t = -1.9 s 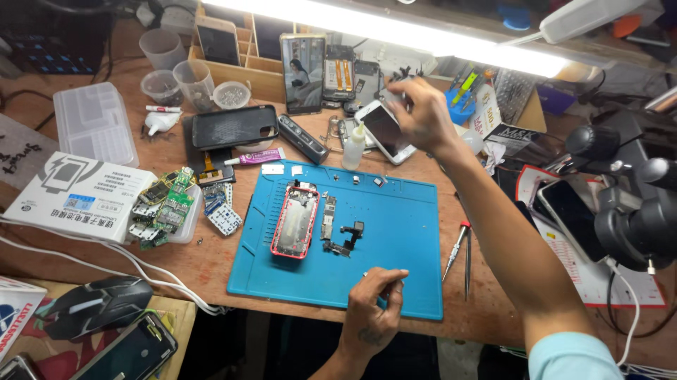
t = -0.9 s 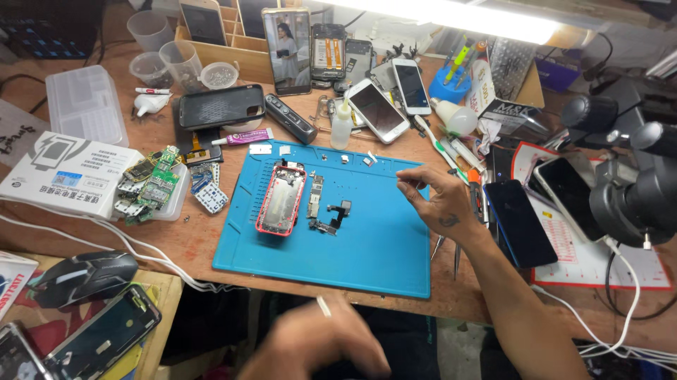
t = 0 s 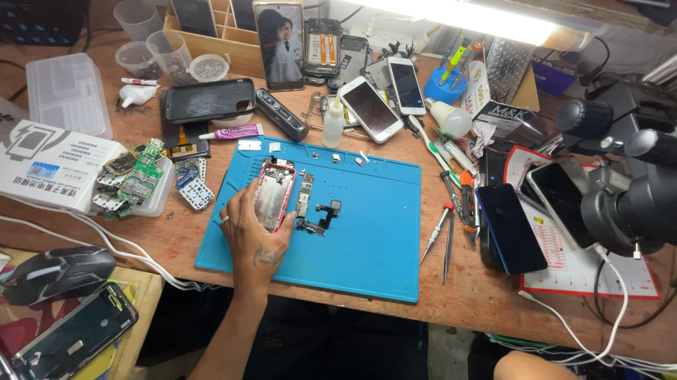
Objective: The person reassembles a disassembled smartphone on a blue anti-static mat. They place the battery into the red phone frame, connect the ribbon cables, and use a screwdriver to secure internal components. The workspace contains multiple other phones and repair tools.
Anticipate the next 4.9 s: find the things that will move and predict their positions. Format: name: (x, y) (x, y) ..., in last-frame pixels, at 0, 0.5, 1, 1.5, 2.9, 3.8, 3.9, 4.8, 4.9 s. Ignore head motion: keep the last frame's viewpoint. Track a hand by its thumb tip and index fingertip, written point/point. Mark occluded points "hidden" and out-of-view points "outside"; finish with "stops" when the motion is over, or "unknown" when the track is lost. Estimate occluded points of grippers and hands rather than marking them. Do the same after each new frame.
red phone frame: (273, 196) (271, 194) (352, 240) (387, 254) (379, 273) (384, 253) (385, 253) (390, 240) (390, 240)
black ribbon cable assembly: (314, 227) (314, 227) (314, 227) (314, 227) (319, 228) (388, 266) stops
left hand: (296, 218)/(256, 182) (287, 213)/(243, 179) (355, 264)/(330, 218) (392, 280)/(372, 233) (377, 272)/(373, 254) (364, 291)/(358, 249) (369, 288)/(358, 249) (380, 279)/(364, 256) (380, 279)/(364, 255)
right hand: (432, 316)/(435, 304) (402, 308)/(407, 296) (408, 354)/(415, 341) (394, 379)/(401, 366) (330, 218)/(333, 211) (410, 257)/(416, 256) (404, 261)/(408, 261) (399, 256)/(404, 256) (398, 256)/(403, 256)

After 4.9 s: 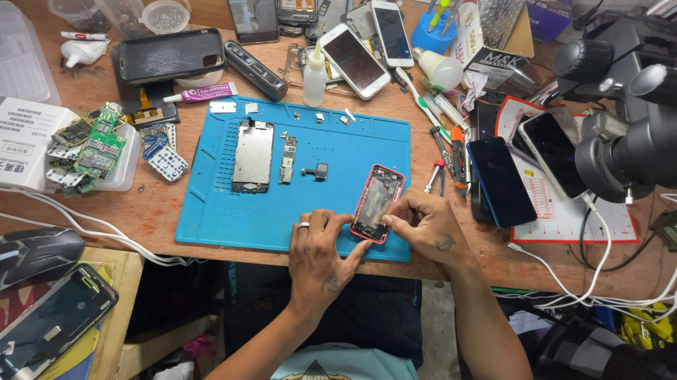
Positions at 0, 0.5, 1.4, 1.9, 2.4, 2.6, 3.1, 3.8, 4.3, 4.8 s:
red phone frame: (378, 205) (379, 204) (379, 205) (380, 204) (378, 207) (378, 206) (370, 193) stops
left hand: (368, 245)/(351, 222) (363, 240)/(354, 221) (351, 234)/(357, 220) (359, 228)/(356, 222) (360, 236)/(357, 228) (359, 242)/(357, 229) (365, 232)/(361, 220) stops
right hand: (385, 221)/(390, 219) (385, 221)/(390, 219) (387, 222)/(391, 219) (386, 223)/(391, 221) (387, 224)/(391, 221) (386, 224)/(391, 220) (389, 215)/(395, 190) (382, 236)/(383, 223) (381, 236)/(379, 222) (388, 232)/(387, 217)

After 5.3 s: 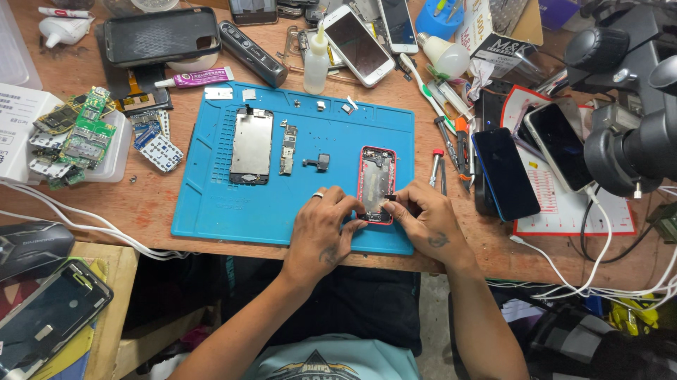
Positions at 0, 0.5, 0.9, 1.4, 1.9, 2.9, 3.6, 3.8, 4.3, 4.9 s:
right hand: (385, 206)/(391, 206) (386, 208)/(391, 208) (388, 218)/(388, 210) (391, 214)/(386, 206) (382, 218)/(387, 207) (380, 233)/(379, 215) (380, 229)/(377, 216) stops

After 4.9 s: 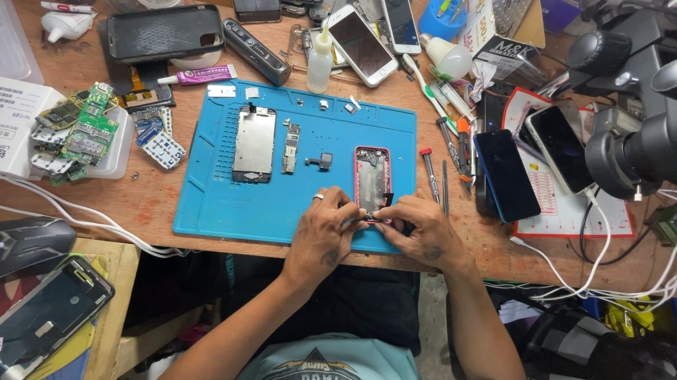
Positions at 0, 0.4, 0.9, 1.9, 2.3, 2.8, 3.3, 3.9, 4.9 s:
left hand: (368, 223)/(360, 215) (366, 224)/(359, 211) (366, 223)/(359, 214) (361, 224)/(362, 216) (360, 225)/(359, 215) (359, 224)/(358, 208) (349, 223)/(355, 202) stops
right hand: (380, 227)/(377, 216) (379, 227)/(378, 214) (379, 228)/(377, 216) (379, 228)/(375, 218) (379, 229)/(373, 216) (380, 229)/(375, 217) (370, 227)/(369, 210) (363, 222)/(361, 211) (361, 223)/(360, 213)

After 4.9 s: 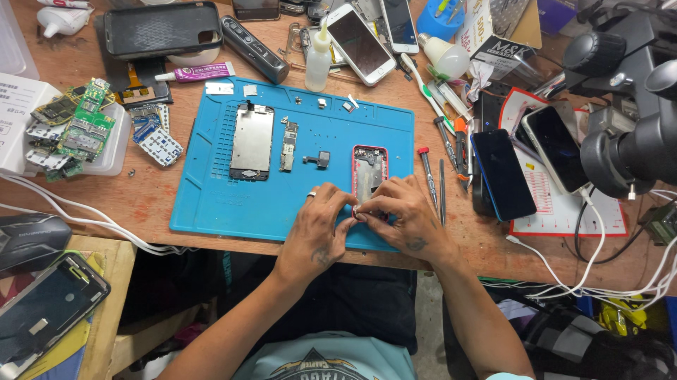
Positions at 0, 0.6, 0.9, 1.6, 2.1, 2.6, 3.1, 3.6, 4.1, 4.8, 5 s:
left hand: (351, 222)/(353, 206) (352, 222)/(354, 206) (352, 223)/(355, 206) (349, 215)/(355, 205) (351, 213)/(355, 205) (353, 211)/(353, 202) (353, 211)/(355, 205) (357, 234)/(355, 218) (362, 238)/(356, 221) (362, 233)/(357, 221) (362, 233)/(357, 220)
right hand: (360, 221)/(359, 211) (363, 223)/(356, 213) (379, 224)/(359, 212) (371, 226)/(362, 212) (362, 223)/(360, 213) (364, 239)/(360, 216) (360, 236)/(361, 219) (361, 236)/(364, 219) (364, 235)/(373, 210) (377, 237)/(380, 221) (376, 235)/(378, 223)

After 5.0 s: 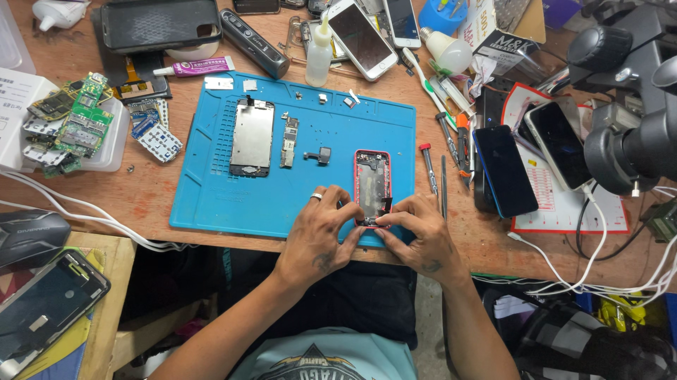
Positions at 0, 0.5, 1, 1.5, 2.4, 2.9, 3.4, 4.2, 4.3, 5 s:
right hand: (377, 233)/(380, 221) (379, 236)/(378, 224) (377, 235)/(379, 225) (375, 235)/(379, 225) (377, 238)/(367, 226) (370, 233)/(372, 224) (370, 235)/(369, 226) (370, 234)/(370, 223) (371, 234)/(375, 219) (392, 208)/(399, 201)

